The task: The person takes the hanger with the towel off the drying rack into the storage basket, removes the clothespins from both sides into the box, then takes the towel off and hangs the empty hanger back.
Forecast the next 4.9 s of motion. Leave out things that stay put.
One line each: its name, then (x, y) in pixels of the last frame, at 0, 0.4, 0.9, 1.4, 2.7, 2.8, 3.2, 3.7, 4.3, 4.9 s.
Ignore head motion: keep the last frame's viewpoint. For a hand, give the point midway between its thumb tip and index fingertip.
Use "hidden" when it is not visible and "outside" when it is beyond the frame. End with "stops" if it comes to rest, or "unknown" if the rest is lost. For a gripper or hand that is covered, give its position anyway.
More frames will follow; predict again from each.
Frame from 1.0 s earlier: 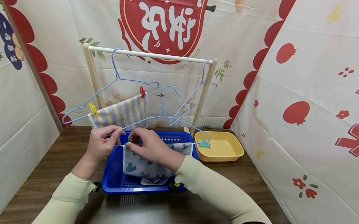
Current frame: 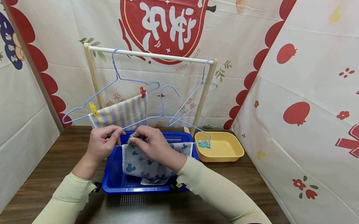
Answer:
gray clothespin: (131, 141) (133, 139) (148, 132) (162, 129) (216, 115) (216, 117) (213, 129) (213, 137) (212, 141) (212, 143)
right hand: (136, 140) (140, 137) (152, 135) (165, 133) (218, 113) (218, 116) (217, 131) (218, 137) (218, 139) (218, 144)

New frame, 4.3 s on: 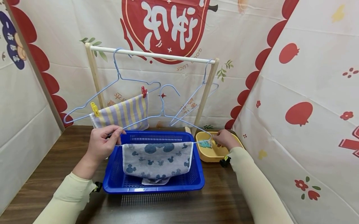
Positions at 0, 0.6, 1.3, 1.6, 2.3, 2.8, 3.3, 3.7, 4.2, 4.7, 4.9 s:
right hand: (220, 139) (220, 145) (220, 144) (220, 144) (223, 126) (220, 118) (180, 138) (164, 147) stops

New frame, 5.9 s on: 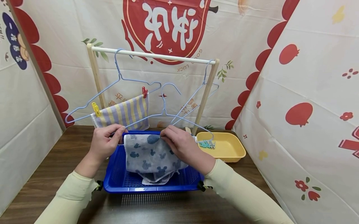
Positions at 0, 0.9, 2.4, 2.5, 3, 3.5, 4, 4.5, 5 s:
gray Mickey-pattern towel: (158, 154) (157, 146) (159, 142) (159, 142) (164, 138) (166, 132) (169, 127) (172, 124) (173, 126)
right hand: (167, 138) (172, 127) (179, 116) (181, 115) (188, 110) (196, 106) (202, 101) (209, 99) (212, 100)

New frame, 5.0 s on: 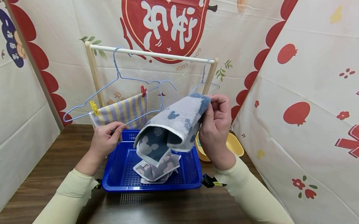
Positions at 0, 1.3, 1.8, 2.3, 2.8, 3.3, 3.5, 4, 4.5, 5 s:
gray Mickey-pattern towel: (172, 125) (148, 161) (145, 169) (139, 167) (139, 166) (143, 166) stops
blue wire hanger: (163, 109) (163, 109) (163, 109) (162, 109) (163, 110) (161, 108) (158, 107) (150, 102) (134, 84) (143, 68)
left hand: (131, 128) (131, 127) (130, 126) (130, 127) (130, 128) (128, 127) (126, 128) (114, 125) (100, 115) (112, 100)
right hand: (211, 99) (155, 142) (146, 159) (145, 173) (148, 176) (160, 164) (176, 155) (195, 148) stops

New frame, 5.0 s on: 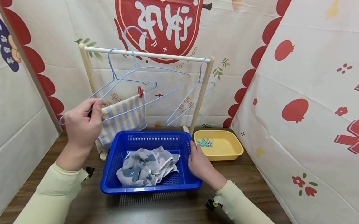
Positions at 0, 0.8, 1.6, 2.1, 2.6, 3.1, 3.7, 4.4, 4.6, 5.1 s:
blue wire hanger: (138, 69) (166, 74) (173, 84) stops
blue wire hanger: (115, 79) (115, 79) (115, 79) (115, 79) (115, 79) (115, 79) (115, 79) (116, 79) (116, 79) (106, 70)
red clothespin: (140, 91) (140, 91) (140, 91) (140, 91) (140, 91) (140, 91) (140, 91) (141, 93) (141, 93) (142, 84)
left hand: (108, 102) (140, 96) (150, 108) (150, 109) (118, 101) (88, 100) (90, 106) (90, 108) (89, 107) (81, 104)

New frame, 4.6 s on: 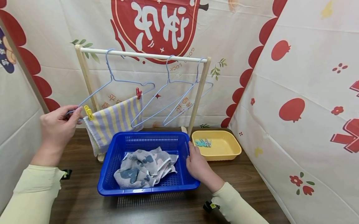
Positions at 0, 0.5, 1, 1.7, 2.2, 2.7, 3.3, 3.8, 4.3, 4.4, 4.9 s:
blue wire hanger: (113, 80) (102, 71) (94, 74) (102, 81) (115, 94) (132, 110) (145, 116) (147, 120) stops
yellow and lavender striped towel: (115, 121) (114, 115) (114, 118) (122, 136) (124, 147) (130, 158) (137, 161) stops
yellow clothespin: (88, 112) (83, 110) (72, 114) (72, 121) (80, 129) (92, 138) (106, 141) (111, 144) stops
red clothespin: (138, 93) (139, 85) (140, 91) (150, 108) (158, 124) (166, 141) (174, 144) stops
left hand: (86, 108) (77, 105) (67, 107) (69, 113) (78, 120) (92, 129) (107, 134) (111, 137) stops
right hand: (194, 149) (194, 148) (194, 148) (194, 148) (194, 148) (194, 149) (194, 148) (195, 146) (208, 135) (200, 137) (183, 142)

